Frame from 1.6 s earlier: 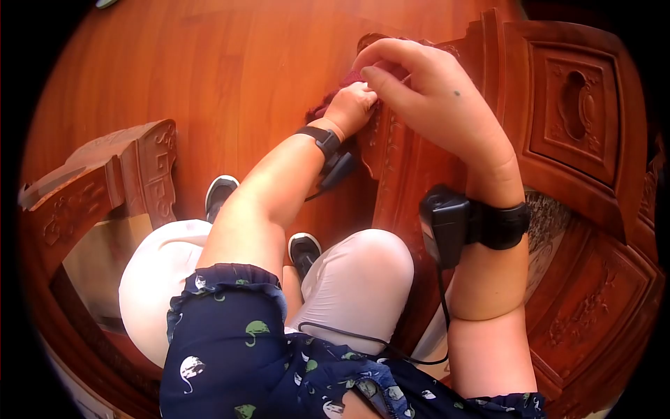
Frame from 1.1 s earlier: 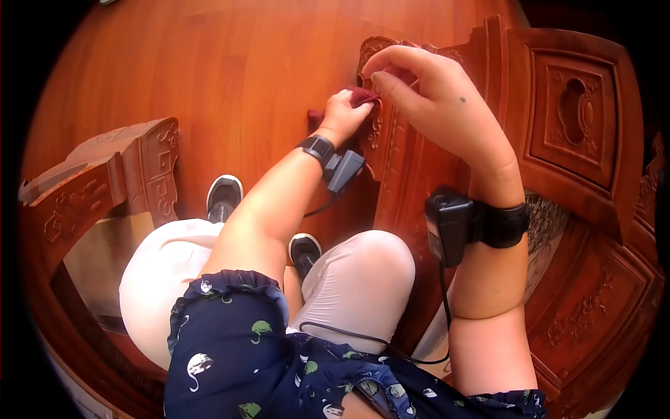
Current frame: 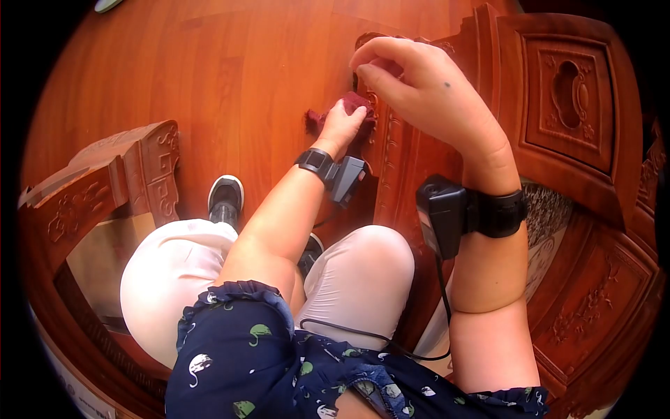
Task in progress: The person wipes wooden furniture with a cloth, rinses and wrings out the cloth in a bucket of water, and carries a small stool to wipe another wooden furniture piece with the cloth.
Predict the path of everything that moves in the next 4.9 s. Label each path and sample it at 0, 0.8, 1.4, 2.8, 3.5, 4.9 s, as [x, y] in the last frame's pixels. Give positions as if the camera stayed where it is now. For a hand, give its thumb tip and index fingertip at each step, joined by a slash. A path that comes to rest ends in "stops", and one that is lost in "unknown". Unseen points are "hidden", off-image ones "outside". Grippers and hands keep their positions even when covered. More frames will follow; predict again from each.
dark red cloth: [353, 106] [345, 106] [343, 109] [332, 116] [329, 121] [342, 119]
left hand: [366, 105]/[364, 103] [370, 113]/[361, 103] [365, 122]/[360, 115] [361, 122]/[372, 115] [371, 120]/[371, 114] [368, 142]/[368, 140]
right hand: [367, 69]/[366, 63] [371, 69]/[369, 64] [374, 71]/[371, 72] [375, 74]/[372, 78] stops

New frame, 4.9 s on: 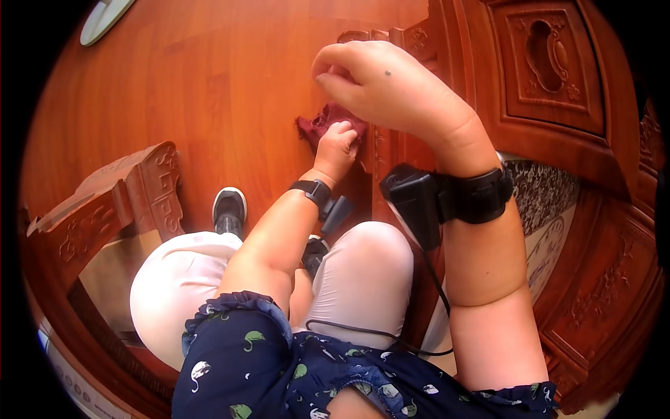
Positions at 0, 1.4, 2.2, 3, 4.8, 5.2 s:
dark red cloth: [328, 120] [320, 120] [333, 112] [308, 122] [305, 127] [334, 119]
left hand: [356, 140]/[356, 138] [359, 123]/[356, 108] [344, 113]/[337, 109] [349, 109]/[346, 102] [351, 117]/[345, 111] [346, 122]/[345, 125]

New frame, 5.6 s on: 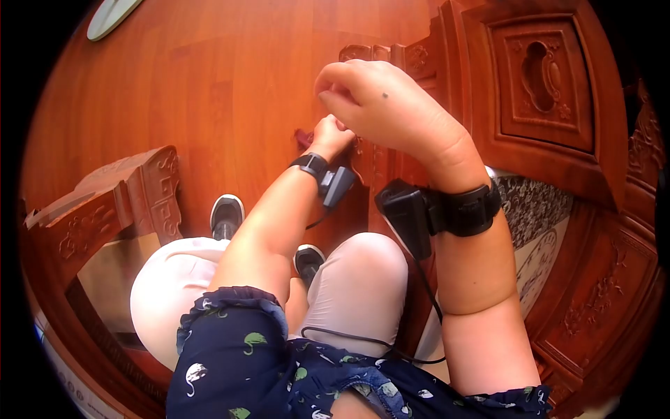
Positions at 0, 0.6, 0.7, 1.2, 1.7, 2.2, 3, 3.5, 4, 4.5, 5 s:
dark red cloth: [307, 138] [311, 140] [308, 142] [313, 142] [316, 142] [325, 134] [310, 140] [314, 138] [317, 135] [314, 138] [316, 143]
left hand: [355, 129]/[347, 126] [351, 135]/[346, 134] [348, 133]/[342, 130] [350, 133]/[345, 129] [353, 145]/[347, 142] [350, 140]/[345, 137] [353, 138]/[350, 133] [350, 140]/[359, 132] [343, 146]/[338, 144] [349, 144]/[343, 140] [360, 138]/[351, 135]

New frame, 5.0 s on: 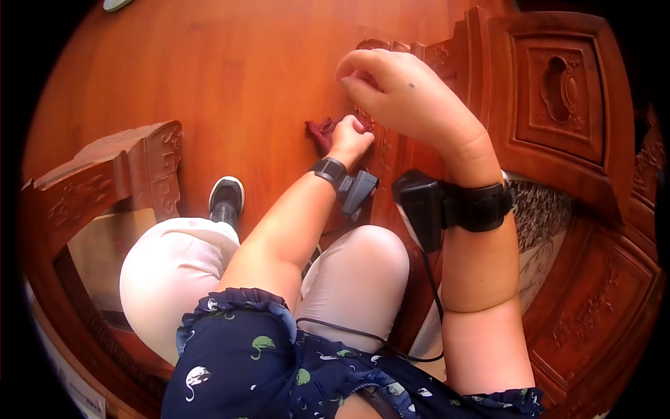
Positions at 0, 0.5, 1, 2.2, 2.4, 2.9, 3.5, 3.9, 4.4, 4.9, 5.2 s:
dark red cloth: [326, 132] [326, 132] [326, 134] [333, 133] [334, 136] [328, 138] [326, 140] [323, 142] [342, 94] [354, 60] [360, 65]
left hand: [370, 131]/[361, 128] [361, 143]/[352, 138] [366, 144]/[359, 140] [349, 142]/[346, 138] [341, 142]/[339, 138] [355, 149]/[355, 143] [361, 157]/[354, 151] [362, 151]/[352, 149] [347, 91]/[343, 89] [365, 70]/[362, 60] [367, 68]/[367, 65]
right hand: [354, 81]/[354, 75] [357, 78]/[355, 72] [352, 78]/[352, 71] [355, 78]/[353, 70] [354, 79]/[352, 71] [350, 79]/[353, 72] [354, 79]/[356, 72] outside outside outside outside

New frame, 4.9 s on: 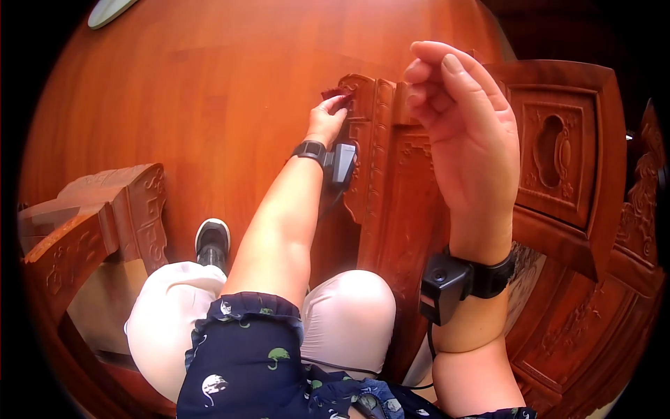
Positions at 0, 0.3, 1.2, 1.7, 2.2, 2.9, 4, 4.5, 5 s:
dark red cloth: [337, 97] [344, 105] [340, 105] [339, 93] [331, 101] [341, 105] [343, 86] [321, 99] [323, 93]
left hand: [348, 108]/[346, 97] [351, 108]/[351, 104] [350, 116]/[350, 112] [339, 99]/[342, 94] [332, 105]/[337, 98] [346, 110]/[349, 104] [342, 95]/[351, 86] [341, 99]/[348, 88] [337, 103]/[342, 88]
right hand: [457, 65]/[423, 45] [460, 63]/[426, 48] [442, 68]/[403, 52] [435, 69]/[399, 57] [439, 67]/[404, 58] [431, 68]/[393, 57] unknown

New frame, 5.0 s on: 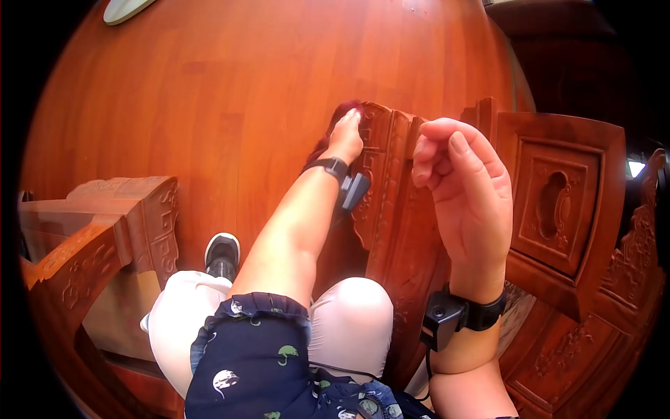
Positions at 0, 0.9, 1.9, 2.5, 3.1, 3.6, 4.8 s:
dark red cloth: [339, 117] [335, 126] [338, 167] [352, 133] [341, 173] [338, 211] [352, 186]
left hand: [352, 128]/[358, 113] [353, 136]/[360, 119] [379, 174]/[388, 141] [387, 136]/[393, 114] [369, 189]/[378, 165] [352, 246]/[357, 219] [349, 195]/[360, 183]
right hand: [461, 139]/[431, 125] [464, 136]/[431, 122] [487, 138]/[448, 120] [483, 140]/[445, 118] [478, 136]/[445, 115] [468, 137]/[440, 124] [483, 138]/[446, 114]

